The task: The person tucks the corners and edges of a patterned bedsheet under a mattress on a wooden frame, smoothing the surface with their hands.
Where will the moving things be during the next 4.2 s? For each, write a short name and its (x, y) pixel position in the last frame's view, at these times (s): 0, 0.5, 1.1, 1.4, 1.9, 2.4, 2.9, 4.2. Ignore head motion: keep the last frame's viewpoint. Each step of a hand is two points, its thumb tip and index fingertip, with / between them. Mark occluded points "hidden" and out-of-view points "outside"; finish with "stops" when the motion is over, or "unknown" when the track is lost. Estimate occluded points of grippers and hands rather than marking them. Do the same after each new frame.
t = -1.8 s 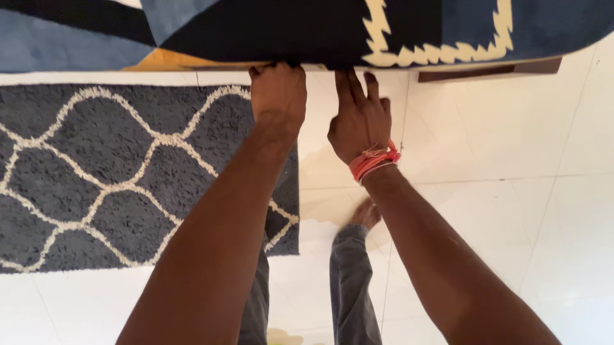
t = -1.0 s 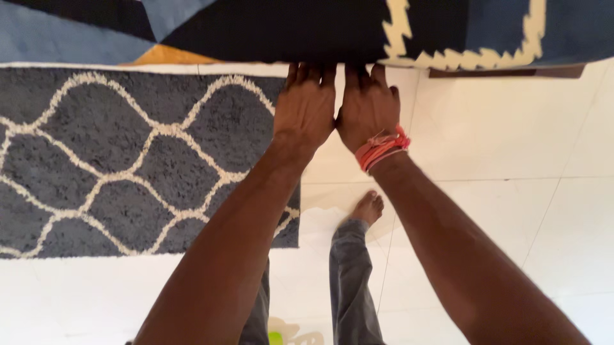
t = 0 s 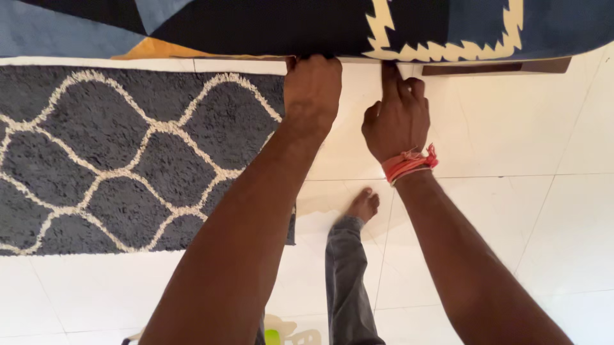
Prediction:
geometric patterned bedsheet: (302, 28) (309, 32) (311, 28) (308, 29) (317, 21) (345, 17) outside outside
left hand: (323, 88)/(325, 84) (329, 98)/(333, 59) (330, 101)/(333, 82) (327, 99)/(332, 59) (386, 77)/(373, 64) (406, 60)/(410, 64) (425, 72)/(409, 80) outside
right hand: (381, 110)/(387, 61) (383, 110)/(393, 58) (382, 89)/(391, 77) (397, 108)/(399, 64) (475, 63)/(469, 63) (474, 57)/(469, 65) (486, 64)/(481, 67) (444, 4)/outside

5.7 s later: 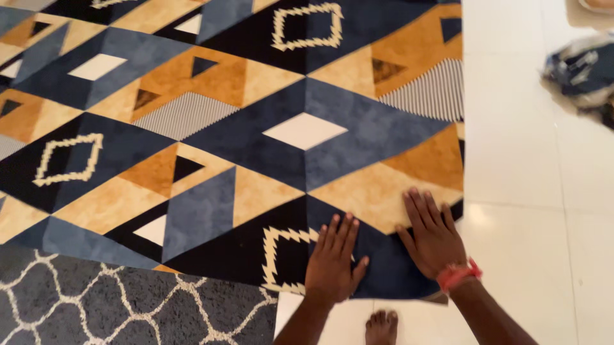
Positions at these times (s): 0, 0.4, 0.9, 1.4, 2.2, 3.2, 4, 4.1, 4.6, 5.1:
geometric patterned bedsheet: (245, 139) (256, 146) (295, 164) (311, 171) (334, 177) (343, 177) (361, 182) (357, 188) (351, 180) (376, 161)
left hand: (364, 255)/(352, 218) (396, 227)/(377, 192) (430, 220)/(409, 187) (454, 235)/(425, 205) (455, 234)/(429, 204) (469, 150)/(450, 120) (455, 172)/(446, 126) (457, 169)/(447, 125) (456, 165)/(445, 124) (492, 159)/(482, 126)
right hand: (398, 228)/(409, 193) (417, 219)/(437, 189) (434, 193)/(452, 165) (437, 160)/(442, 128) (461, 203)/(435, 209) (455, 152)/(443, 165) (475, 166)/(450, 156) (477, 165)/(455, 160) (456, 166)/(454, 164) (471, 139)/(465, 135)

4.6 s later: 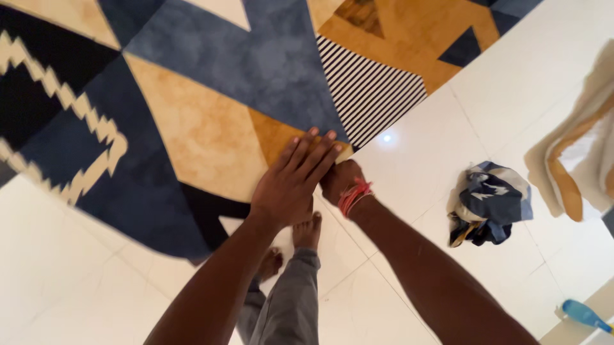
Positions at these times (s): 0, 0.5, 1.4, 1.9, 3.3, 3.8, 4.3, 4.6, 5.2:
geometric patterned bedsheet: (216, 101) (255, 108) (296, 120) (316, 107) (348, 87) (368, 62) (369, 61) (380, 57) (374, 38)
left hand: (308, 185)/(337, 142) (340, 208)/(363, 177) (357, 177)/(344, 158) (367, 165)/(359, 159) (426, 119)/(420, 112) (435, 108)/(422, 97) (471, 87)/(461, 80) (477, 87)/(462, 67) (441, 69)/(440, 65)
right hand: (327, 181)/(329, 177) (354, 175)/(354, 167) (361, 159)/(361, 151) (404, 140)/(390, 115) (461, 38)/(433, 41) outside/(488, 4) outside/(482, 13) outside outside

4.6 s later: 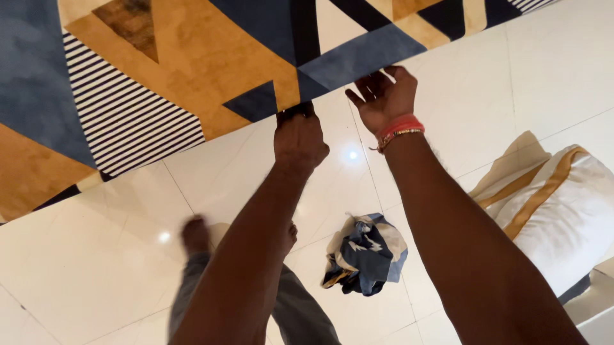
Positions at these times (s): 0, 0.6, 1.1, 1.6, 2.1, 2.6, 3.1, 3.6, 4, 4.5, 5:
geometric patterned bedsheet: (197, 77) (217, 53) (229, 52) (226, 62) (246, 55) (262, 35) (320, 25) outside outside outside outside
left hand: (314, 141)/(306, 115) (303, 109)/(307, 105) (299, 93)/(303, 90) (300, 94)/(302, 96) (282, 106)/(294, 102) (345, 78)/(357, 68) (351, 78)/(360, 67) (467, 9)/(440, 10) (478, 38)/(475, 63) outside outside
right hand: (392, 68)/(373, 63) (395, 53)/(374, 41) (405, 39)/(387, 28) (404, 41)/(382, 49) (450, 31)/(418, 30) (465, 29)/(436, 27) (467, 29)/(441, 36) outside outside/(566, 14) outside outside

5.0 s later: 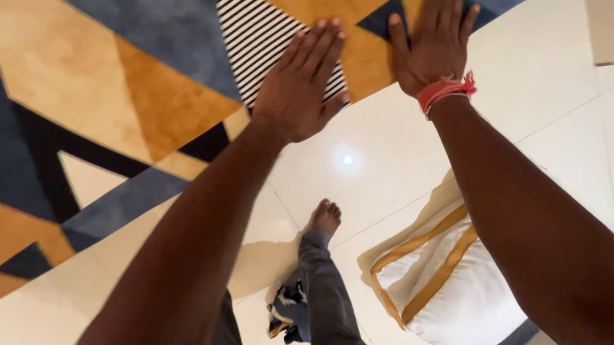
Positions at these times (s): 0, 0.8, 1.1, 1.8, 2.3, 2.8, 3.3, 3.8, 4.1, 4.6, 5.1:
geometric patterned bedsheet: (182, 101) (209, 79) (209, 77) (234, 69) (230, 63) (241, 35) (268, 10) outside outside outside outside
left hand: (350, 92)/(337, 33) (376, 35)/outside (373, 34)/outside (373, 34)/outside (371, 33)/outside (371, 36)/outside outside outside outside outside outside
right hand: (398, 17)/outside (385, 33)/outside (437, 4)/outside outside outside outside outside outside outside outside outside

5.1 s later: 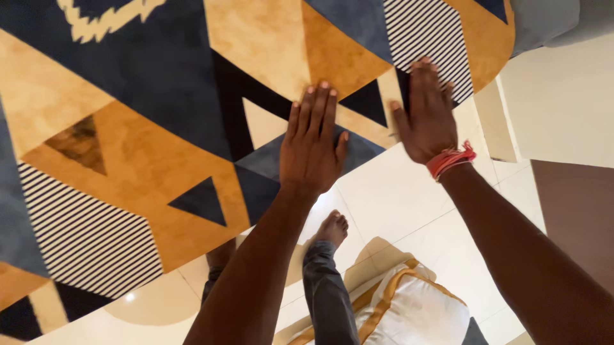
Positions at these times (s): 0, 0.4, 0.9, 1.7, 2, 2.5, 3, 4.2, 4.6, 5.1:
geometric patterned bedsheet: (216, 134) (244, 126) (272, 113) (301, 76) (298, 59) (305, 9) (324, 2) (317, 3) (317, 6) outside
left hand: (345, 131)/(331, 90) (393, 112)/(381, 71) (417, 89)/(410, 48) (418, 91)/(412, 47) (420, 87)/(414, 44) (455, 20)/outside outside (472, 12)/(474, 1) (491, 10)/(477, 7) (482, 26)/outside
right hand: (396, 102)/(421, 63) (434, 84)/(464, 48) (460, 65)/(487, 29) (473, 23)/outside (471, 13)/outside outside outside (491, 24)/(482, 14) (473, 69)/(462, 66) (474, 55)/(480, 75)

